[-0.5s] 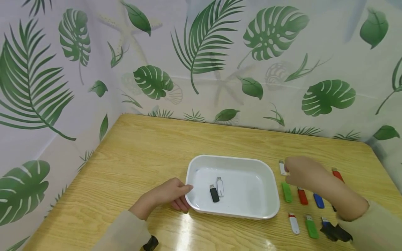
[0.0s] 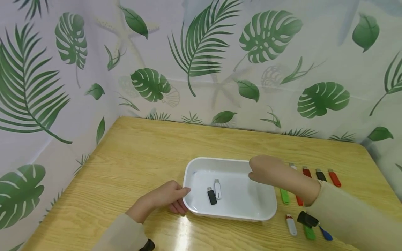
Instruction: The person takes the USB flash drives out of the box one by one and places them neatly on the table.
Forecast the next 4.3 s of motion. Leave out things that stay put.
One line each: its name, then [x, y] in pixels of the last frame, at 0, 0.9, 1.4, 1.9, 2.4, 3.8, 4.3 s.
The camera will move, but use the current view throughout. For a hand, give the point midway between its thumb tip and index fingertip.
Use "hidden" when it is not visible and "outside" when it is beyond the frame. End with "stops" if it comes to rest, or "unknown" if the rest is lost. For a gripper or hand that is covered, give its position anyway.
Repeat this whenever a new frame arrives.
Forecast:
white USB flash drive: [217, 190] [217, 190] [221, 189] [223, 189] [223, 188] [251, 188] [266, 190]
right hand: [256, 172] [221, 177] [221, 179] [220, 178] [220, 179] [248, 180] [263, 181]

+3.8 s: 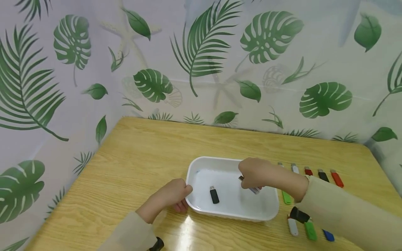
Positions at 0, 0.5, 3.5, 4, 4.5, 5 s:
white USB flash drive: [252, 187] [267, 189] [343, 232] stops
right hand: [249, 179] [264, 181] unknown

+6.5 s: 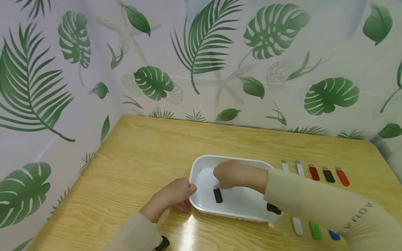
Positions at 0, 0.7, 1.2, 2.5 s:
black USB flash drive: [218, 195] [219, 197] [225, 192] [267, 186]
right hand: [227, 180] [221, 186] [223, 182] [264, 180]

